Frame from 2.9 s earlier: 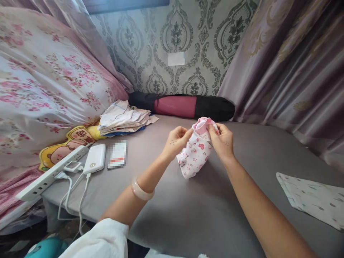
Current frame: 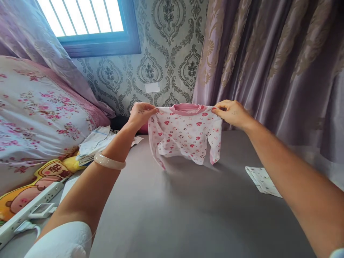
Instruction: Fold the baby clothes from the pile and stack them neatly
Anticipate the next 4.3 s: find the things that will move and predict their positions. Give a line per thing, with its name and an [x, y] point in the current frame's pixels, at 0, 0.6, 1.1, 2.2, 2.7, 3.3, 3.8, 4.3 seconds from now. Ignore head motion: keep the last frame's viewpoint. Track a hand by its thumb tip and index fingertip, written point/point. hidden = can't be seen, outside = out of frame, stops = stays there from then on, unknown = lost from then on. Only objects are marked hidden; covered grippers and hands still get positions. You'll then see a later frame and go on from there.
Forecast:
pink patterned baby shirt: [185, 133] [184, 136] [181, 133] [182, 134] [184, 142] [183, 177] [183, 180] [181, 178]
right hand: [209, 110]/[213, 115] [211, 119]/[209, 121] [211, 115]/[210, 117] [209, 108]/[209, 109] [230, 113]/[226, 108] [202, 138]/[202, 139] [197, 144]/[198, 145] [194, 146]/[195, 148]

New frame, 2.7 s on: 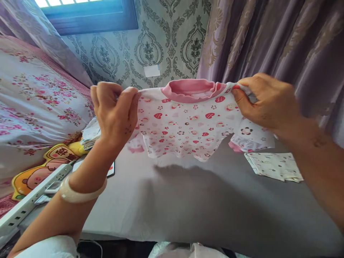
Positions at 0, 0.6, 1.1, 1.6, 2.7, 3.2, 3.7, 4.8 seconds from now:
pink patterned baby shirt: [185, 123] [184, 159] [184, 163] [182, 162] [181, 163] [182, 160] [181, 161] [182, 157]
left hand: [138, 97]/[138, 92] [161, 126]/[162, 128] [165, 131]/[165, 133] [165, 132]/[165, 134] unknown
right hand: [237, 91]/[232, 87] [204, 123]/[204, 123] [198, 130]/[199, 131] [196, 132]/[196, 134] [209, 135]/[210, 140] [218, 132]/[216, 132] [230, 136]/[227, 137] [187, 141]/[192, 136]

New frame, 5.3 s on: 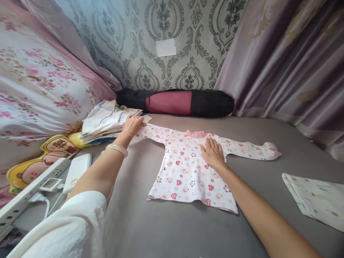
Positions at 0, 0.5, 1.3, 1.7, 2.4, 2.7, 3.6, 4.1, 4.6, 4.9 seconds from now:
left hand: [144, 124]/[143, 123] [157, 144]/[152, 147] [160, 184]/[150, 190] [157, 178]/[149, 178] [177, 160]/[170, 150] [185, 159]/[182, 151] [198, 142]/[193, 135] [199, 144]/[197, 137] stops
right hand: [202, 146]/[208, 139] [215, 148]/[211, 143] [232, 202]/[245, 211] [235, 200]/[248, 210] [213, 167]/[219, 157] [206, 164]/[210, 154] [204, 140]/[206, 134] [241, 139]/[246, 135] unknown

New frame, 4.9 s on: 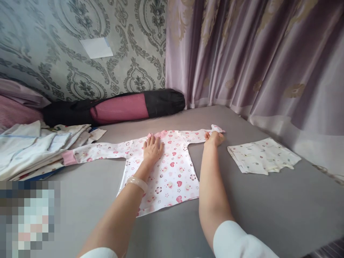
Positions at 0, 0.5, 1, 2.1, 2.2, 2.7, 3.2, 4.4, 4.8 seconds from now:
left hand: [162, 143]/[159, 137] [172, 144]/[175, 138] [186, 142]/[184, 135] [170, 135]/[169, 132] [163, 134]/[162, 132] [144, 140]/[144, 139] [143, 138]/[139, 137] [140, 145]/[143, 140] [141, 145]/[143, 140]
right hand: [213, 133]/[218, 131] [216, 128]/[218, 126] [226, 118]/[224, 113] [175, 115]/[173, 110] [169, 117]/[168, 111] [153, 140]/[149, 134] [151, 153]/[145, 151] [163, 140]/[170, 133] [171, 138]/[178, 132]

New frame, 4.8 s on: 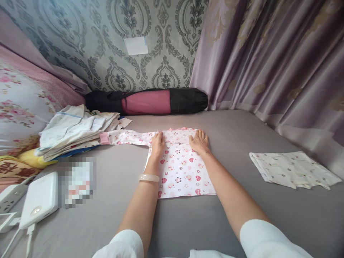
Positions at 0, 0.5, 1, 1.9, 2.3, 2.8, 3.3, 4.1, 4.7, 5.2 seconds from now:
left hand: [163, 138]/[165, 133] [164, 137]/[164, 132] [170, 140]/[169, 136] [168, 139]/[168, 135] [146, 132]/[146, 129] [130, 137]/[127, 134] [111, 137]/[108, 138] [110, 136]/[103, 137] [110, 111]/[106, 112] [133, 112]/[132, 111]
right hand: [191, 135]/[198, 130] [190, 132]/[197, 128] [187, 133]/[195, 129] [176, 134]/[180, 129] [159, 138]/[161, 131] [158, 138]/[161, 131] [157, 139]/[154, 133] [154, 140]/[154, 134] [150, 142]/[154, 133] [150, 140]/[151, 134]

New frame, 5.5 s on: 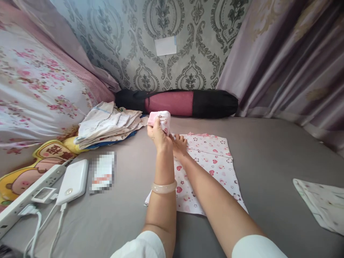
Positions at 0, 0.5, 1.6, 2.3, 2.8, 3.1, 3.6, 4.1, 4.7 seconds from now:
left hand: [157, 115]/[155, 116] [171, 116]/[168, 119] [213, 137]/[218, 139] [181, 138]/[181, 135] [186, 137]/[185, 132] [195, 143]/[197, 135] [192, 142]/[190, 136] [185, 139]/[179, 135] [196, 143]/[195, 135]
right hand: [169, 141]/[170, 137] [184, 136]/[181, 131] [210, 137]/[208, 137] [214, 144]/[217, 139] [223, 142]/[224, 135] [204, 145]/[199, 137] [198, 146]/[199, 139] [206, 144]/[211, 138] [201, 144]/[201, 137]

